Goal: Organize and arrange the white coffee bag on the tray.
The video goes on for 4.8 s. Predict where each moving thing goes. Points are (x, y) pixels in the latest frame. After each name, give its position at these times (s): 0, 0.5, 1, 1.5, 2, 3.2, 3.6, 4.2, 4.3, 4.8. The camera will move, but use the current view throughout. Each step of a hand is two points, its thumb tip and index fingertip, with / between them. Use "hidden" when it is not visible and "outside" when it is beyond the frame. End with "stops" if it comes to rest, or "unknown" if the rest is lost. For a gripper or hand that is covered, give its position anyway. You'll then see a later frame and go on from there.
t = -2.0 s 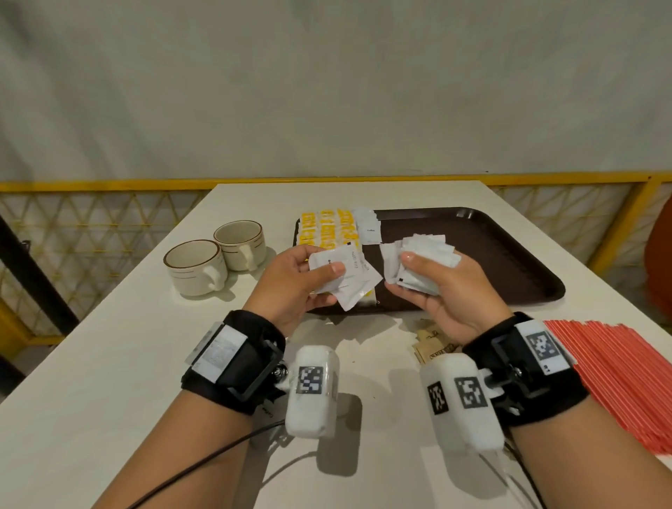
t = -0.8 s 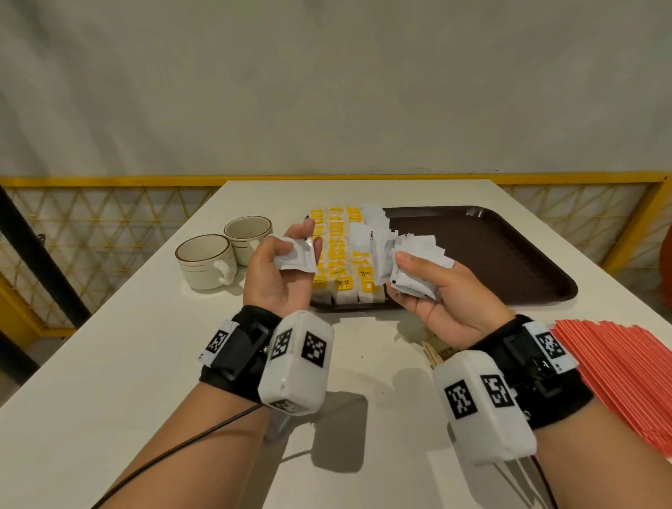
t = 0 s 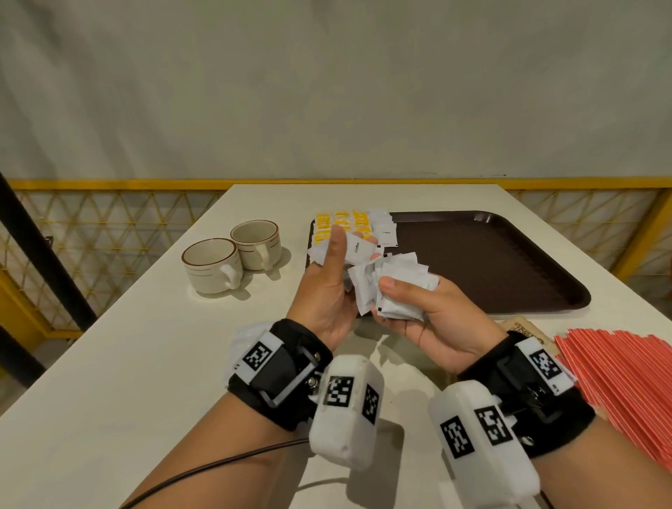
stack of white coffee sachets: (344, 252) (329, 272) (352, 274) (340, 268) (337, 267) (348, 271) (356, 274) (336, 273) (333, 273) (343, 270)
fanned bunch of white coffee sachets: (395, 285) (403, 281) (425, 270) (406, 281) (406, 277) (403, 284) (395, 302) (407, 269) (399, 271) (414, 264)
left hand: (344, 225)/(370, 234) (357, 244)/(360, 263) (357, 271)/(353, 263) (355, 260)/(365, 245) (366, 263)/(367, 247) (378, 260)/(383, 267) (382, 272)/(391, 262) (312, 224)/(348, 244) (340, 234)/(352, 242) (356, 259)/(362, 245)
right hand: (384, 282)/(369, 265) (394, 279)/(387, 262) (403, 270)/(400, 254) (388, 284)/(376, 262) (397, 277)/(392, 254) (382, 287)/(376, 269) (372, 303)/(361, 288) (404, 269)/(401, 258) (404, 271)/(393, 259) (419, 258)/(420, 248)

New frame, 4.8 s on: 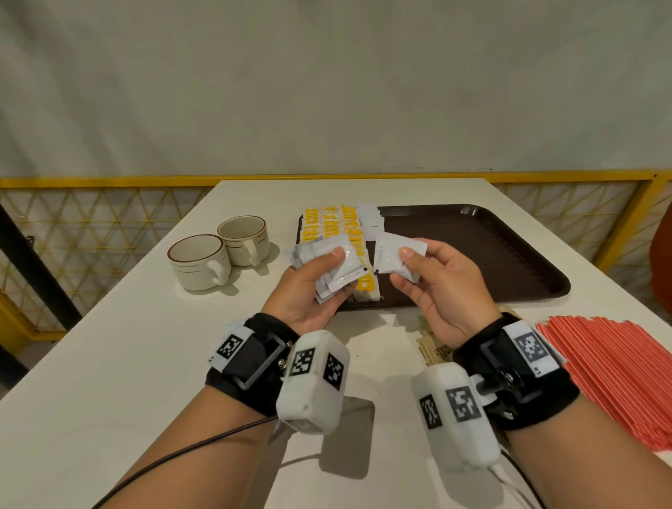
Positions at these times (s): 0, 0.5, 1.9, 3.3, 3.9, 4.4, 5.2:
stack of white coffee sachets: (330, 263) (332, 271) (343, 276) (346, 275) (350, 278) (350, 276) (315, 236)
fanned bunch of white coffee sachets: (399, 256) (379, 257) hidden hidden hidden hidden hidden
left hand: (343, 252)/(349, 239) (304, 221)/(357, 237) (317, 223)/(372, 248) (379, 292)/(378, 264) (385, 300)/(380, 269) (386, 300)/(382, 271) (348, 229)/(341, 229)
right hand: (404, 250)/(405, 240) (396, 253)/(396, 243) (339, 316)/(319, 252) (358, 273)/(351, 253) (357, 278)/(348, 261) (356, 283)/(352, 270) (392, 223)/(382, 210)

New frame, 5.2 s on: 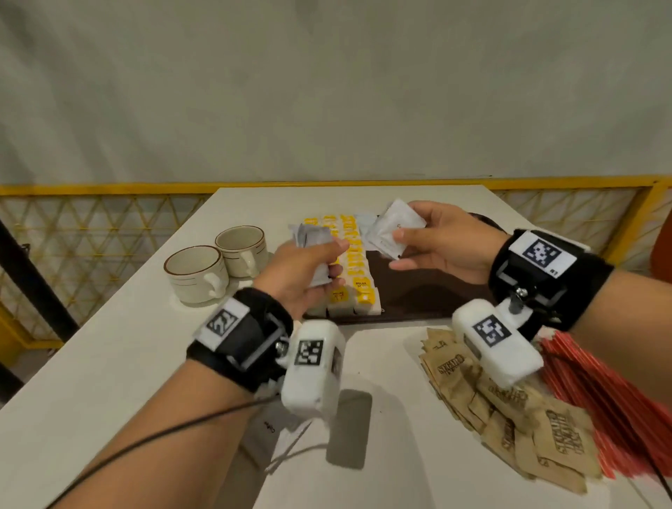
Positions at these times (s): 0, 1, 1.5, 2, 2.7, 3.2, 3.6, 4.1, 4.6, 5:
stack of white coffee sachets: (314, 250) (371, 213) (360, 201) (335, 199) (334, 195) (332, 196) (331, 200) (328, 200) (344, 195) (356, 192)
few white coffee sachets: (394, 229) (385, 240) (380, 250) stops
left hand: (348, 242)/(341, 243) (370, 228)/(363, 221) (366, 211)/(353, 207) (343, 212)/(336, 215) (342, 208)/(337, 210) (339, 209)/(333, 213) (339, 214)/(333, 217) (338, 213)/(330, 217) (356, 176)/(358, 185) (354, 164)/(383, 185)
right hand: (393, 236)/(383, 223) (386, 241)/(386, 231) (382, 247)/(389, 225) (383, 256)/(390, 237) (380, 248)/(383, 234) (378, 245)/(382, 232) (383, 229)/(380, 214) (385, 236)/(384, 219) (365, 202)/(364, 202) (373, 198)/(370, 197)

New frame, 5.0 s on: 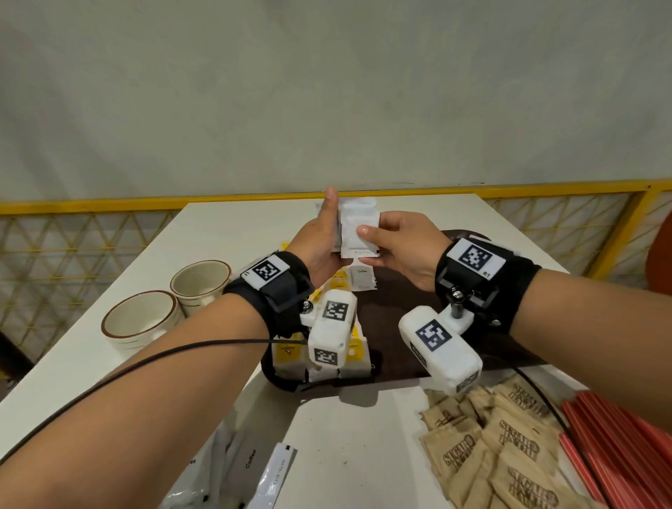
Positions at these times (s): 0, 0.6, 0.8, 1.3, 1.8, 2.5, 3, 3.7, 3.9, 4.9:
stack of white coffee sachets: (338, 220) (348, 221) (346, 218) (341, 221) (341, 223) (364, 248) (388, 279) (386, 297) (387, 303) (378, 314)
few white coffee sachets: (360, 231) (375, 277) (372, 280) (368, 290) (368, 285) (368, 294) (368, 294) hidden hidden hidden
left hand: (334, 190)/(369, 211) (349, 229)/(353, 232) (346, 225)/(349, 232) (342, 227)/(343, 233) (351, 230)/(354, 236) (368, 214)/(388, 215) (369, 253)/(371, 260) (364, 273)/(364, 271) (357, 248)/(357, 250) (353, 251)/(352, 251)
right hand: (358, 229)/(355, 228) (371, 276)/(390, 284) (367, 280)/(382, 288) (368, 299)/(379, 273) (368, 286)/(379, 263) (367, 240)/(361, 231) (388, 276)/(388, 278) (387, 289)/(393, 282) (382, 289)/(392, 281) (372, 300)/(372, 278)

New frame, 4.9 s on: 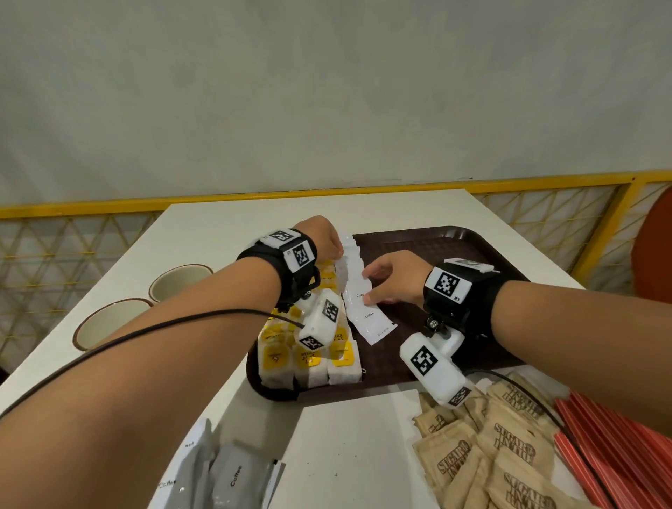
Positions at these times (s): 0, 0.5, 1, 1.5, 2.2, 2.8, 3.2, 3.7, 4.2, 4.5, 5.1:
stack of white coffee sachets: (369, 315) (368, 315) (370, 313) (365, 309) (361, 307) stops
left hand: (342, 250)/(340, 250) (340, 250)/(335, 251) (351, 264)/(348, 262) (358, 281)/(362, 274) (327, 237)/(336, 242) (280, 218)/(274, 242) (280, 220)/(271, 246) (279, 218)/(271, 243) (282, 214)/(274, 238) (279, 215)/(269, 240) (279, 218)/(269, 243)
right hand: (361, 300)/(362, 278) (357, 297)/(359, 276) (363, 299)/(373, 278) (368, 319)/(378, 309) (366, 292)/(377, 292) (370, 273)/(370, 254) (364, 260)/(359, 255) (353, 252)/(346, 244) (354, 245)/(353, 230) (363, 250)/(362, 241) (368, 281)/(370, 257)

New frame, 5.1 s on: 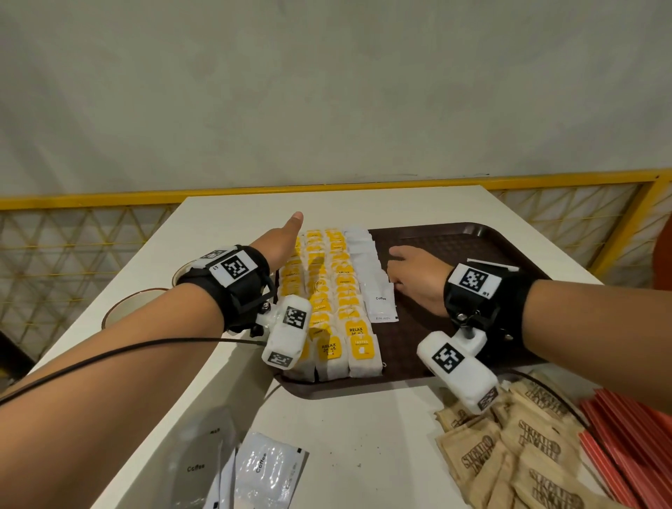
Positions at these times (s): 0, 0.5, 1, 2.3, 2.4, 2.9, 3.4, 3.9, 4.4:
loose pile of white coffee sachets: (236, 465) (236, 465) (236, 465) (236, 465) (236, 465) (236, 465) (236, 465) (227, 477) (218, 508)
left hand: (300, 211)/(287, 236) (299, 214)/(288, 238) (299, 217)/(286, 240) (298, 218)/(287, 241) (299, 219)/(287, 241) (299, 219)/(287, 239) (272, 272)/(280, 274) (211, 508)/(232, 421) (177, 440)/(170, 427)
right hand: (386, 276)/(387, 252) (382, 307)/(379, 283) (382, 300)/(381, 276) (378, 260)/(375, 247) (377, 261)/(372, 249) (373, 241)/(369, 235) (321, 260)/(303, 248) outside/(224, 424) outside

